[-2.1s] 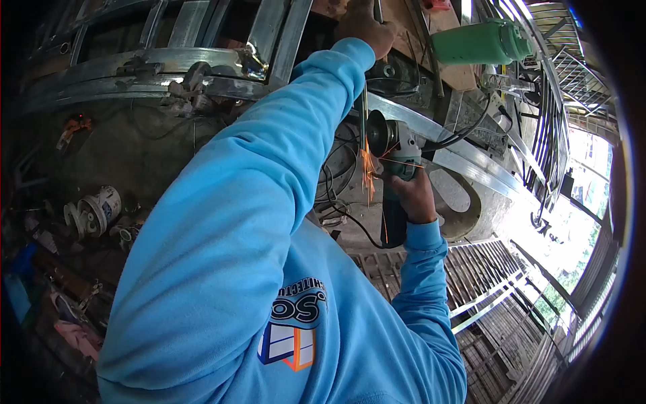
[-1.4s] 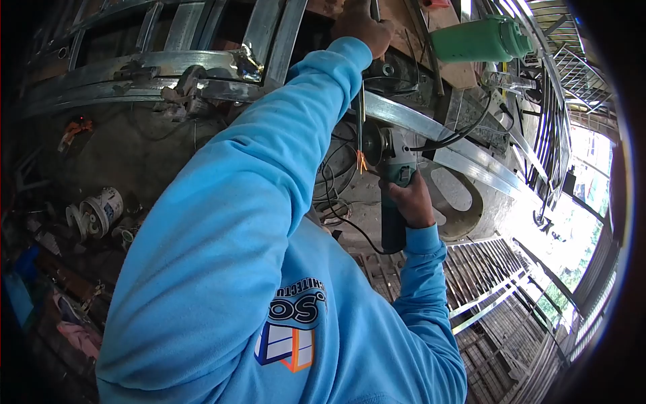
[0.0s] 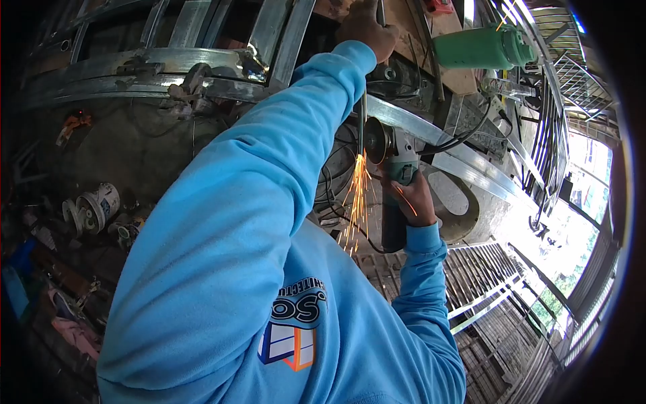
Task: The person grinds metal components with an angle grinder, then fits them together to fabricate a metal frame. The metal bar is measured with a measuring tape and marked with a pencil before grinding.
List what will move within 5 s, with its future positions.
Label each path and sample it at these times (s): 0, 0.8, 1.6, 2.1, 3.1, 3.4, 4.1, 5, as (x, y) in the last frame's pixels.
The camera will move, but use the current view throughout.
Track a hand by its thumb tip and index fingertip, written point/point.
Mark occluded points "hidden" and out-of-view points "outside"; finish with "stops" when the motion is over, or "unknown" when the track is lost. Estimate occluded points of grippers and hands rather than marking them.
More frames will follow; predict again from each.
green angle grinder: (398, 184) (421, 216) (500, 210) (507, 128) (494, 67) (506, 75) (499, 81) (499, 81)
thin black cutting disc: (374, 140) (424, 160) (514, 163) (502, 75) (484, 43) (496, 49) stops
U-shaped bent steel rod: (364, 91) (366, 83) (354, 91) (388, 62) (388, 62) (388, 62) (365, 77) (453, 85)
short shiny steel tube: (361, 133) (365, 139) (350, 130) (387, 113) (387, 113) (387, 113) (366, 135) (455, 150)
left hand: (393, 26)/outside (393, 25)/outside (400, 27)/(385, 12) (506, 151)/(499, 133) (495, 80)/(477, 69) (502, 99)/(490, 82) (370, 48)/(354, 45) (461, 52)/(444, 69)
right hand: (386, 183)/(394, 165) (420, 209)/(422, 192) (506, 199)/(494, 186) (508, 118)/(495, 112) (504, 109)/(513, 110) (501, 109)/(513, 108) (425, 127)/(426, 115) (446, 172)/(457, 155)

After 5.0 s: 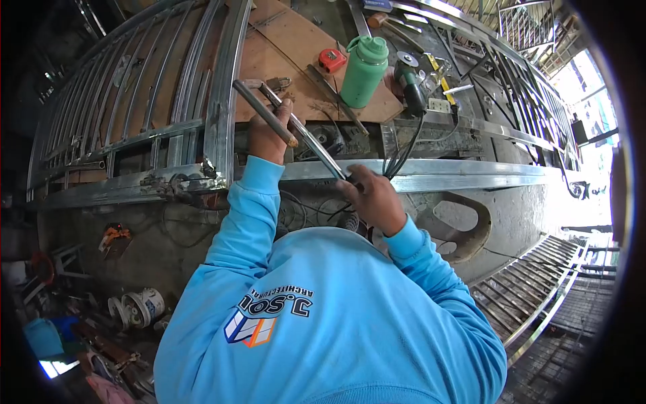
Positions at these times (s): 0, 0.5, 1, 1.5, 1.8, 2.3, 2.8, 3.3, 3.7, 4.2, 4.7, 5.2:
U-shaped bent steel rod: (293, 123) (323, 165) (348, 148) (331, 169) (306, 168) (313, 154) (283, 170) (349, 193) (497, 185) (495, 183) (502, 132) (466, 159)
short shiny steel tube: (328, 162) (304, 214) (283, 153) (264, 163) (245, 131) (264, 113) (261, 112) (259, 125) (368, 76) (425, 59) (418, 61) (418, 61)
left hand: (290, 99)/(293, 117) (346, 129)/(336, 131) (231, 148)/(257, 144) (207, 147)/(237, 133) (246, 146)/(284, 132) (229, 93)/(269, 92) (233, 87)/(262, 98) (241, 88)/(256, 96) (439, 76)/(437, 75) (422, 44)/(417, 44) outside/(467, 2) (382, 197)/(374, 186)
right hand: (345, 182)/(353, 166) (351, 121)/(340, 98) (395, 138)/(398, 130) (387, 167)/(386, 159) (366, 170)/(360, 172) (326, 200)/(335, 204) (331, 213)/(335, 221) (370, 216)/(365, 231) (494, 214)/(481, 224) (500, 205)/(489, 218) (502, 163)/(494, 175) (477, 181)/(460, 198)

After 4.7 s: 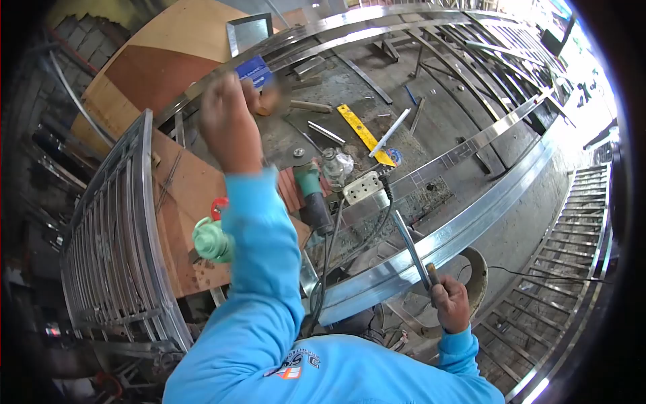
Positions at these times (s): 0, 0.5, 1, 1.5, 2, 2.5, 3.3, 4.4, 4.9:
U-shaped bent steel rod: (416, 258) outside outside outside (196, 371) (208, 354) (221, 368) hidden hidden
left hand: (228, 77)/(248, 82) (258, 385)/(258, 372) outside outside (235, 332)/(236, 326) (253, 307)/(254, 305) (328, 394)/(331, 392) outside outside
right hand: (434, 287)/(433, 293) (306, 401)/(309, 399) outside outside/(240, 397) (288, 380)/(290, 374) (281, 379)/(292, 372) (251, 382)/(254, 373) (224, 391)/(226, 387) (213, 394)/(213, 388)

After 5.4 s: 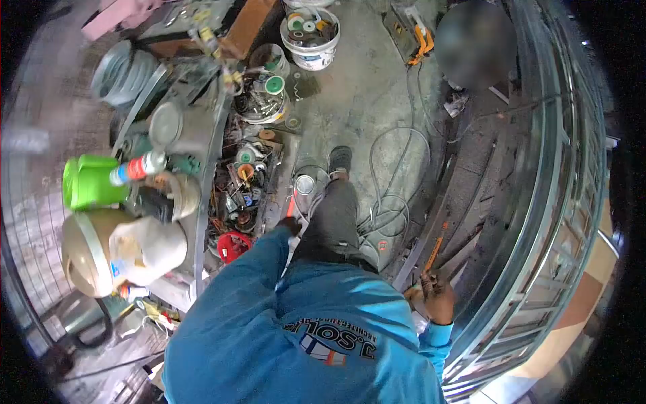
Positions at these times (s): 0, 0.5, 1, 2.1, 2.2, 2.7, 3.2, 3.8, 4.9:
small worn dark grinding disc: hidden hidden hidden hidden hidden (323, 39) (323, 11) (333, 46) (354, 55)
left hand: (302, 226)/(297, 228) (302, 145)/(296, 145) (304, 139)/(297, 143) (319, 45)/(314, 48) (321, 40)/(316, 43) (328, 44)/(322, 46) (316, 14)/(315, 16) (324, 38)/(322, 46) (346, 55)/(342, 56)
right hand: (425, 278)/(428, 274) (461, 163)/(463, 161) (476, 79)/(476, 79) (413, 58)/(416, 66) (417, 61)/(419, 69) (416, 47)/(419, 58) (427, 43)/(429, 51) (438, 46)/(439, 54) (430, 45)/(432, 52)

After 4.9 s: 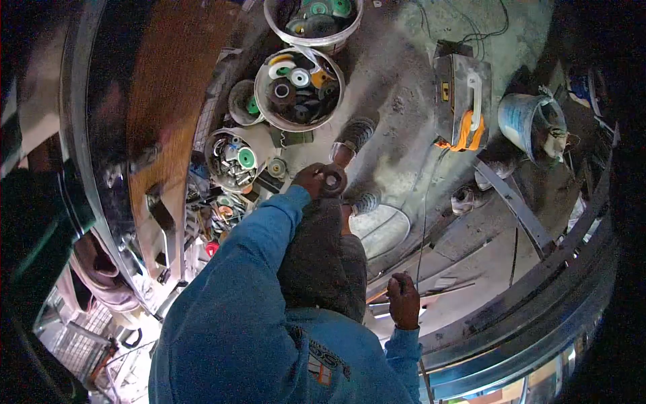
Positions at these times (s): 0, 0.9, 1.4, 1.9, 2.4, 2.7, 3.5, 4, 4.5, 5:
small worn dark grinding disc: (331, 181) (299, 79) hidden hidden hidden hidden hidden hidden hidden hidden
brown polishing disc with green center: hidden (293, 96) (295, 110) (396, 211) (357, 363) (300, 395) (268, 398) (269, 394) (276, 387) (308, 389)
left hand: (322, 174)/(321, 167) (305, 93)/(296, 85) (273, 119)/(277, 119) (368, 213)/(365, 204) (372, 371)/(371, 363) (288, 395)/outside (262, 399)/outside (263, 394)/(276, 397) (268, 389)/(283, 391) (300, 388)/(312, 394)
right hand: (390, 284)/(394, 278) (388, 276)/(389, 276) (392, 289)/(391, 287) (392, 345)/(398, 339) (347, 383)/(363, 374) (298, 402)/(307, 399) (259, 402)/(264, 397) (265, 402)/(267, 397) (280, 393)/(280, 391) (294, 385)/(294, 382)

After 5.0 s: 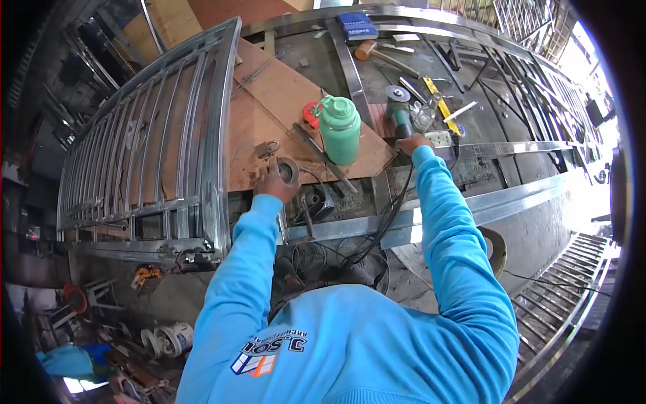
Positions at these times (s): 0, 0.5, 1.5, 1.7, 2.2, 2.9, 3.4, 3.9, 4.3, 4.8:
green angle grinder: (401, 119) (394, 164) (247, 313) (253, 309) (258, 315) (255, 306) (241, 313) (234, 311) (216, 325) (215, 323)
thin black cutting disc: (398, 94) (386, 119) (276, 287) (290, 272) (289, 269) (288, 266) (266, 280) (272, 225) (292, 144) (292, 144)
left hand: (296, 187)/(271, 158) (366, 199)/(355, 177) (267, 290)/(286, 269) (267, 284)/(286, 262) (258, 291)/(289, 263) (256, 282)/(284, 266) (249, 289)/(271, 274) (233, 285)/(254, 282) (210, 305)/(236, 286) (207, 311)/(229, 289)
right hand: (396, 145)/(407, 144) (394, 186)/(395, 187) (292, 302)/(274, 269) (272, 312)/(269, 266) (263, 304)/(264, 275) (309, 291)/(324, 254) (261, 294)/(261, 262) (274, 223)/(275, 214) (288, 182)/(294, 176) (287, 164)/(293, 161)

